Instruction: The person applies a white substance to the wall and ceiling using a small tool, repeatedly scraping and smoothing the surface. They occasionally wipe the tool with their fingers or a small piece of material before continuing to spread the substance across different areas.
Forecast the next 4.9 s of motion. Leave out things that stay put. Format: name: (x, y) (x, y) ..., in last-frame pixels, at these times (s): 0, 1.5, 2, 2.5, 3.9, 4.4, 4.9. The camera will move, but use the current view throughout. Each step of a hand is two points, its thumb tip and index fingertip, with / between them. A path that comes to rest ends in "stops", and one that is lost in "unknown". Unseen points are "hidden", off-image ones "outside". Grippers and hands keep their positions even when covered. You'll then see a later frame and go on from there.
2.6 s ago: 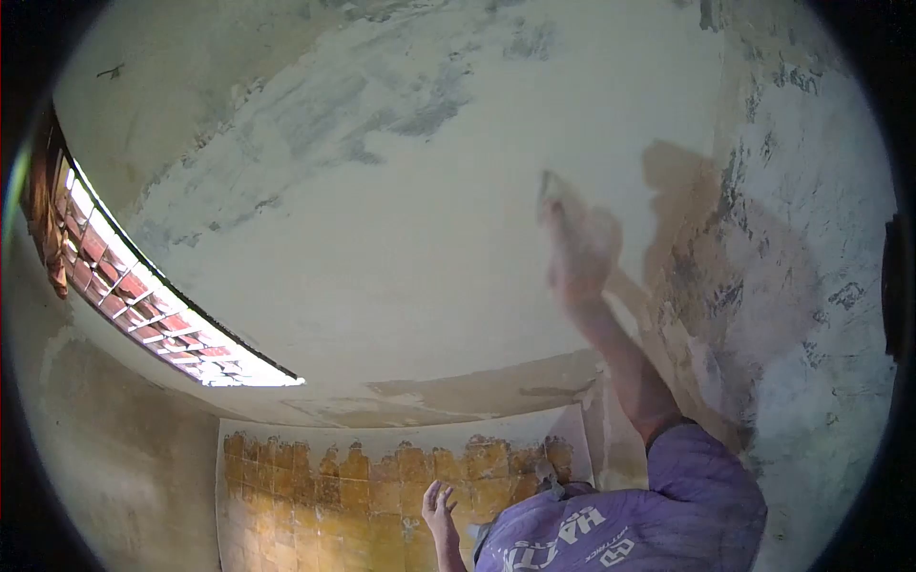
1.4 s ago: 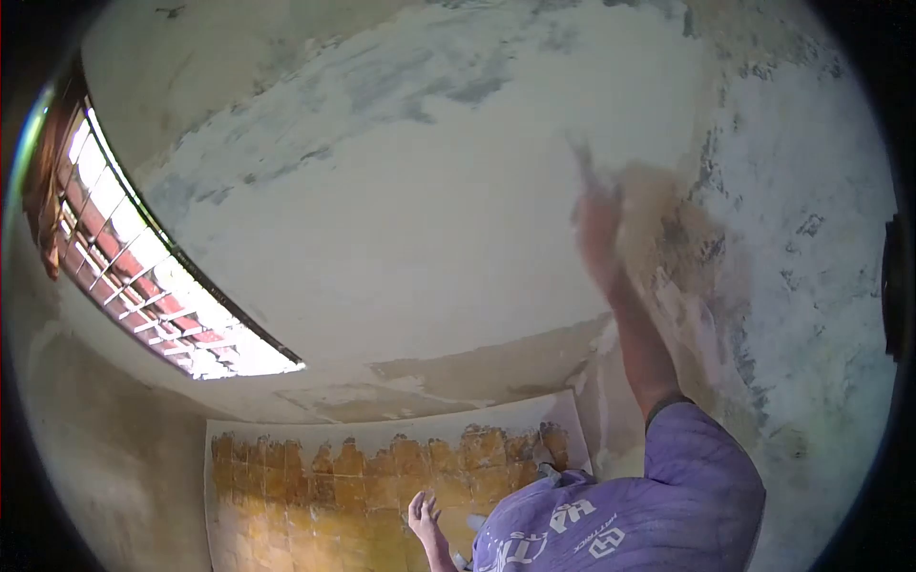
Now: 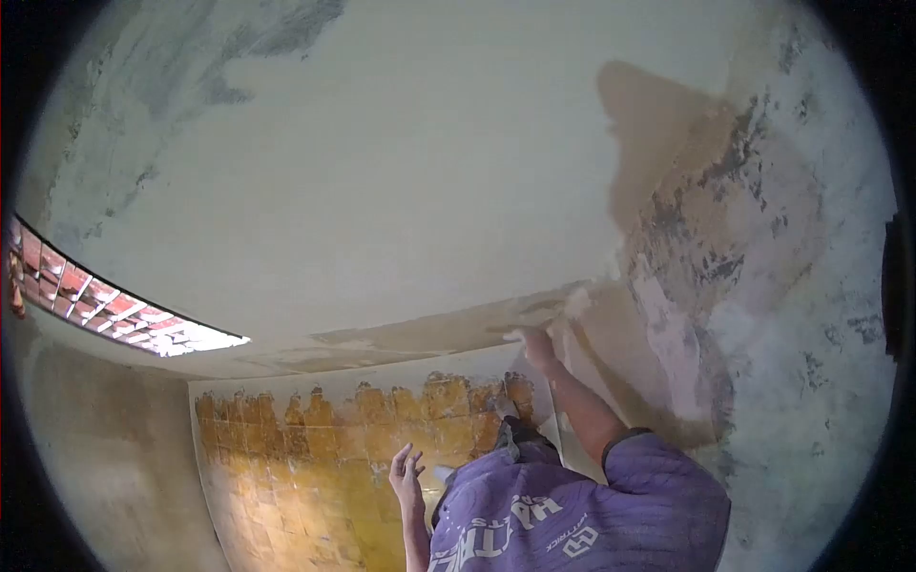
folded white sandpaper piece: (517, 336) (513, 303) (388, 434) (339, 515) (160, 286) (145, 292) (151, 316)
left hand: (413, 458)/(409, 447) (413, 456)/(410, 447) (382, 481)/(368, 471) (327, 521)/(328, 514) (204, 410)/(207, 402) (185, 378)/(190, 371) (188, 379)/(193, 373)
right hand: (529, 339)/(514, 330) (520, 321)/(509, 304) (400, 430)/(392, 423) (339, 516)/(339, 510) (172, 307)/(156, 294) (153, 306)/(141, 296) (156, 324)/(147, 317)

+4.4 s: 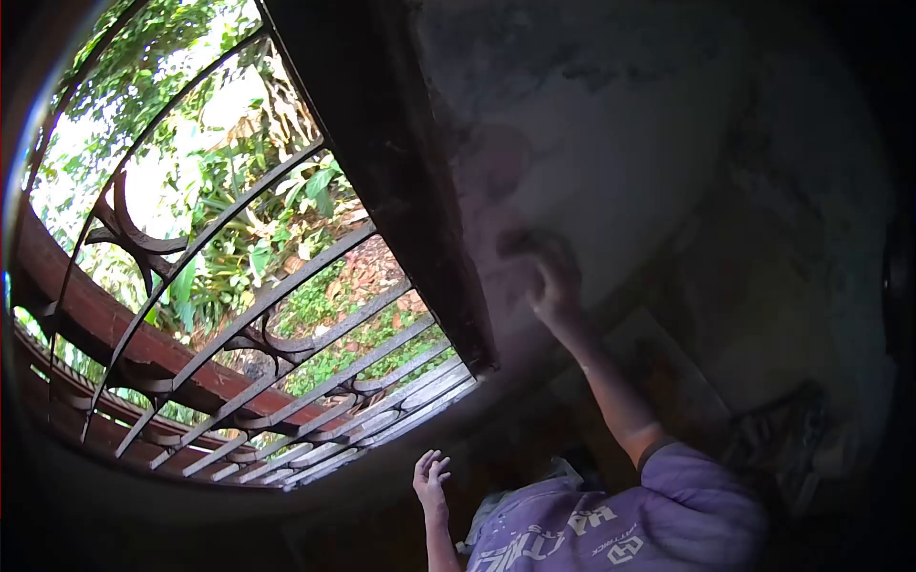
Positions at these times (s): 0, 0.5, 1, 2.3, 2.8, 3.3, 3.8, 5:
folded white sandpaper piece: (521, 246) (518, 293) (516, 343) (509, 372) (518, 376) (596, 167) (590, 136) (563, 216)
left hand: (435, 462)/(431, 452) (430, 466)/(431, 455) (448, 459)/(448, 449) (481, 489)/(475, 480) (470, 481)/(467, 473) (453, 468)/(450, 458) (456, 460)/(454, 449) (500, 444)/(497, 433)
right hand: (532, 268)/(517, 251) (522, 309)/(510, 299) (527, 346)/(516, 343) (525, 375)/(514, 374) (529, 381)/(521, 378) (587, 186)/(597, 168) (574, 142)/(585, 124) (587, 224)/(570, 215)

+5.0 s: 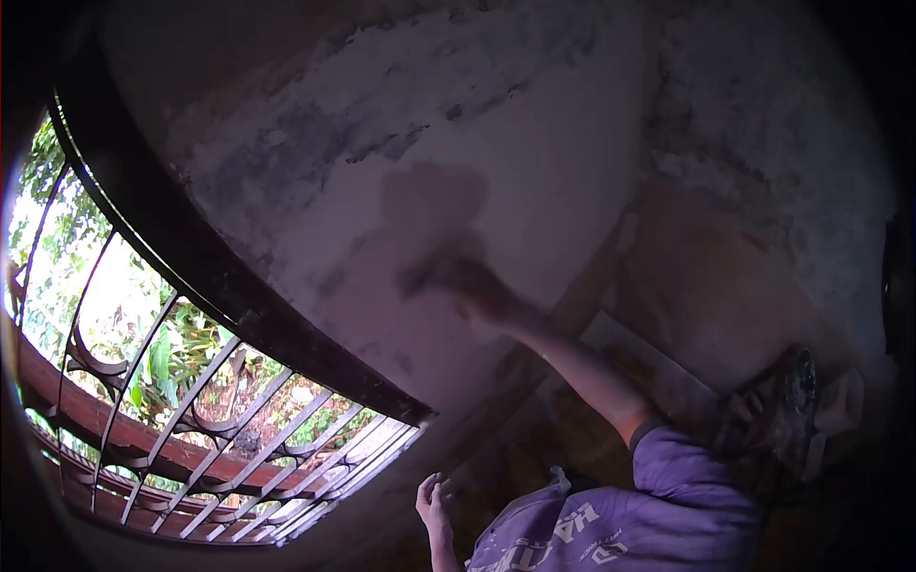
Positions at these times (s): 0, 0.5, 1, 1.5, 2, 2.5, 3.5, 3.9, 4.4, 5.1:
folded white sandpaper piece: (422, 277) (434, 331) (446, 333) (469, 318) (423, 269) (448, 484) (469, 184) (535, 263) (544, 208) (575, 98)
left hand: (438, 486)/(435, 476) (446, 482)/(442, 473) (457, 477)/(451, 470) (456, 490)/(451, 483) (425, 514)/(420, 507) (433, 503)/(437, 490) (468, 207)/(462, 194) (536, 282)/(533, 264) (547, 229)/(543, 215) (581, 114)/(582, 99)
right hand: (450, 279)/(430, 275) (457, 319)/(436, 316) (476, 334)/(451, 321) (485, 324)/(477, 318) (430, 285)/(423, 279) (453, 490)/(450, 486) (670, 408)/(669, 403) (690, 401)/(688, 397) (685, 333)/(683, 330) (661, 278)/(657, 277)

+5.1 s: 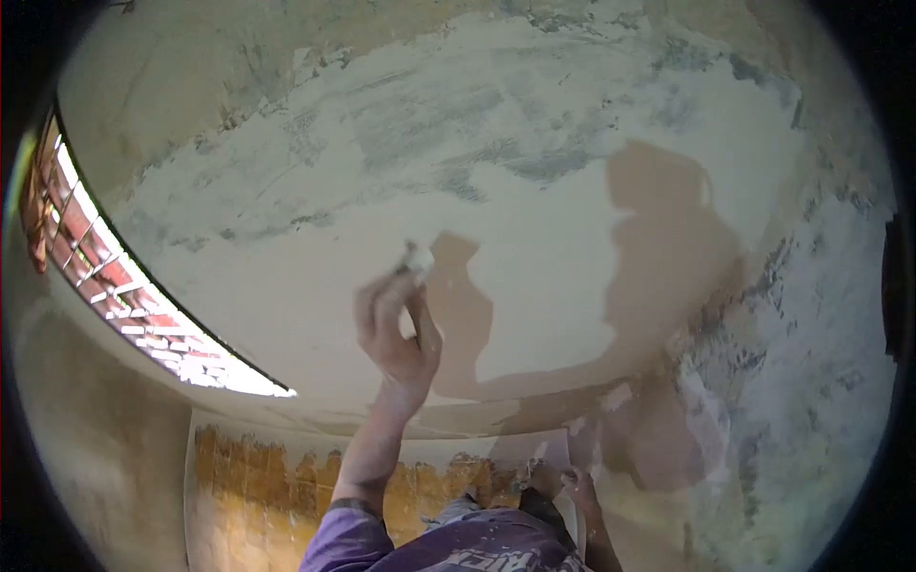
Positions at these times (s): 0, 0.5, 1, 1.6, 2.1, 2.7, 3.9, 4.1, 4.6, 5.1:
folded white sandpaper piece: (415, 262) (592, 251) (645, 267) (610, 385) (522, 455) (449, 344) (507, 325) (464, 389) (420, 379) (422, 338)
left hand: (410, 289)/(411, 272) (561, 286)/(582, 257) (617, 286)/(642, 271) (601, 389)/(616, 375) (516, 465)/(512, 455) (423, 517)/(418, 506) (477, 476)/(475, 466) (463, 487)/(461, 476) (382, 507)/(377, 497) (307, 529)/(304, 521)
right hand: (565, 477)/(566, 472) (570, 460)/(567, 453) (569, 443)/(565, 438) (583, 414)/(573, 409) (535, 456)/(529, 443) (468, 361)/(451, 349) (522, 346)/(509, 329) (480, 396)/(459, 380) (436, 391)/(416, 379) (427, 360)/(413, 337)

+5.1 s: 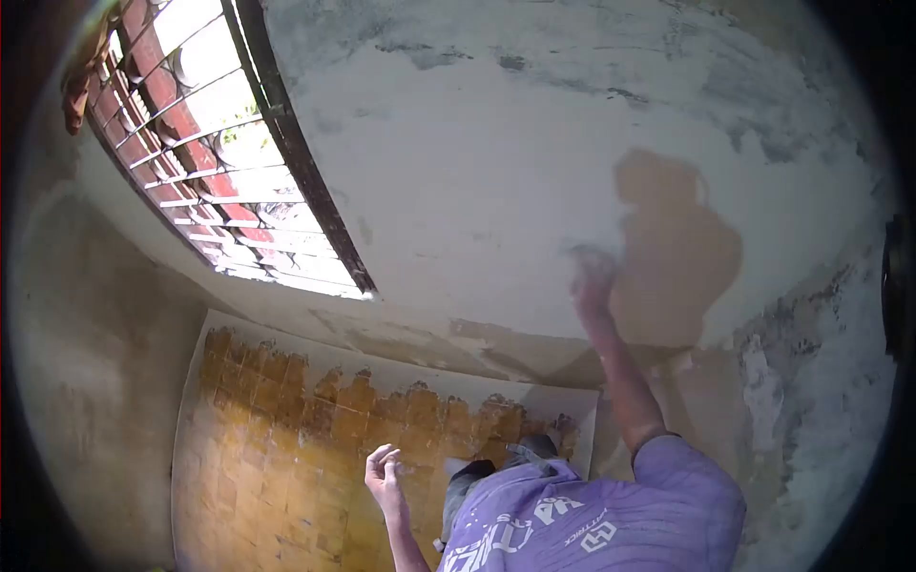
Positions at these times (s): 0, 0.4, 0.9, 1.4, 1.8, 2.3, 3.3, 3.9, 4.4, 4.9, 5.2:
folded white sandpaper piece: (582, 255) (548, 289) (528, 329) (563, 293) (589, 324) (547, 369) (435, 437) (431, 380) (442, 192) (392, 190) (308, 219)
left hand: (391, 458)/(389, 448) (382, 464)/(380, 452) (395, 482)/(391, 472) (443, 484)/(440, 473) (475, 474)/(473, 464) (492, 476)/(488, 466) (321, 493)/(320, 485) (310, 420)/(311, 411) (291, 355)/(294, 349) (292, 319)/(298, 314) (289, 307)/(296, 303)
right hand: (578, 277)/(576, 251) (549, 313)/(538, 285) (531, 347)/(519, 325) (570, 307)/(562, 294) (594, 335)/(589, 322) (557, 377)/(549, 368) (436, 444)/(438, 437) (431, 382)/(437, 382) (441, 207)/(440, 197) (392, 192)/(398, 183) (314, 236)/(306, 222)

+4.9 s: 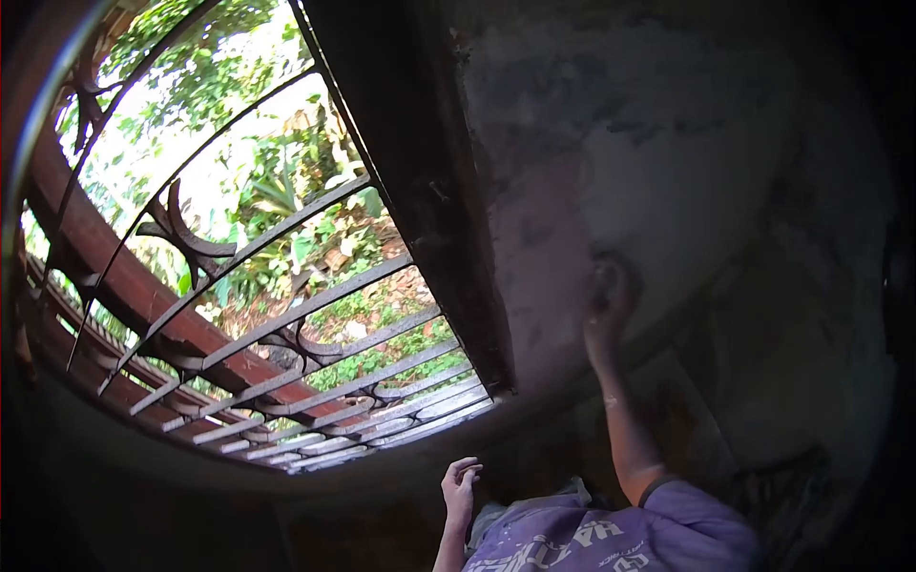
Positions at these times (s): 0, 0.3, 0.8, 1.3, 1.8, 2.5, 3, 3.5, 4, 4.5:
folded white sandpaper piece: (601, 275) (488, 360) (490, 366) (529, 337) (559, 309) (545, 350) (522, 345) (552, 327) (508, 352) (580, 216)
left hand: (472, 469)/(474, 461) (457, 462)/(460, 453) (462, 460)/(466, 452) (463, 460)/(464, 452) (471, 462)/(473, 453) (457, 471)/(459, 463) (448, 472)/(449, 463) (463, 474)/(464, 466) (479, 473)/(480, 465) (458, 475)/(458, 466)
right hand: (601, 277)/(605, 265) (508, 372)/(494, 363) (503, 378)/(485, 373) (531, 355)/(519, 335) (567, 322)/(557, 299) (546, 362)/(540, 347) (529, 359)/(522, 349) (560, 337)/(549, 321) (517, 362)/(506, 349) (586, 252)/(581, 220)

